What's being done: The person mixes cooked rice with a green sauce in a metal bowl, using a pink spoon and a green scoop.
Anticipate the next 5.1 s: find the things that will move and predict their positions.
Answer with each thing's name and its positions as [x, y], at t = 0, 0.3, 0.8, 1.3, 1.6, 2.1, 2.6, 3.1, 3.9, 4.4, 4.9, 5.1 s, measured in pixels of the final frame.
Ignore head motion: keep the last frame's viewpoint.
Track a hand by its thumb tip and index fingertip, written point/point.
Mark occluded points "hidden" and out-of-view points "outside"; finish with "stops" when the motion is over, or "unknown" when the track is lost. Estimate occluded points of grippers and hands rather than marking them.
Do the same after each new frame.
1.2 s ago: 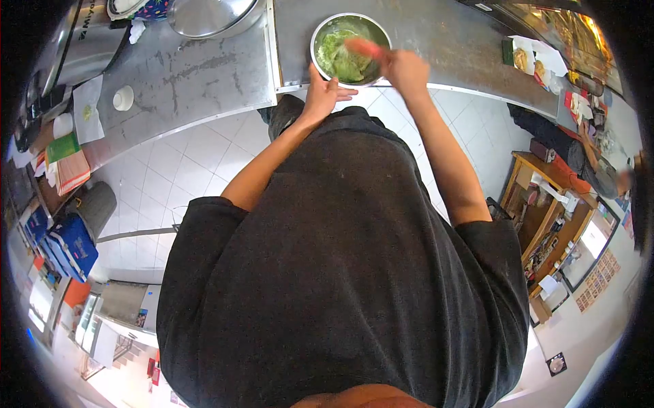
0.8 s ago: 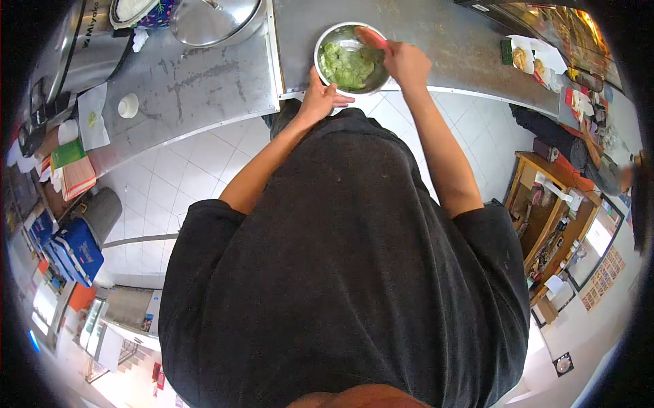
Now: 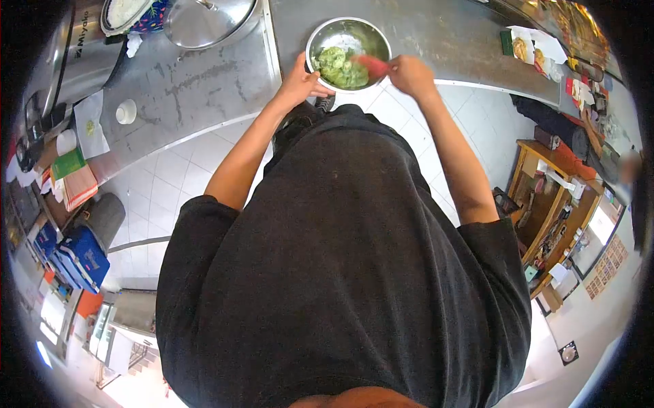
pink plastic spoon: [377, 66] [375, 77] [368, 62] [375, 50] [366, 78] [369, 52] [347, 62] [383, 68] [380, 49] [373, 80] [365, 80] [372, 45]
left hand: [317, 72]/[313, 52] [326, 74]/[318, 52] [328, 82]/[318, 62] stops
right hand: [389, 67]/[391, 68] [383, 78]/[390, 80] [378, 69]/[372, 77] [386, 66]/[389, 67] [381, 76]/[383, 78] [376, 56]/[379, 55] [374, 64]/[375, 62] [392, 63]/[399, 60] [396, 61]/[390, 75] [384, 73]/[389, 78] [377, 73]/[383, 72] [381, 50]/[387, 51]

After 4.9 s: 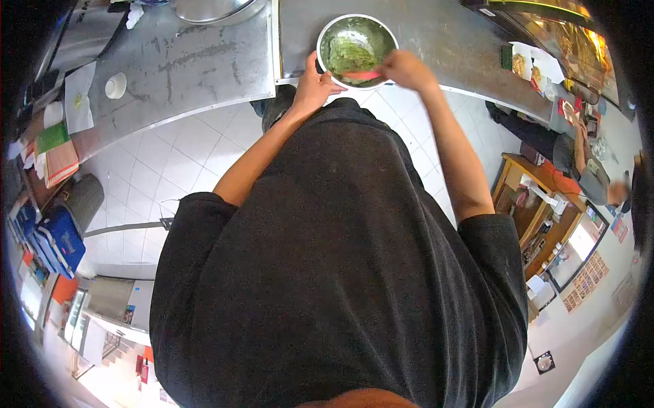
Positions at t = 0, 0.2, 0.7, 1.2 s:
pink plastic spoon: [366, 74] [378, 41] [374, 46] [391, 49]
right hand: [379, 69]/[385, 69] [386, 47]/[391, 49] [382, 43]/[391, 45] [406, 48]/[410, 46]

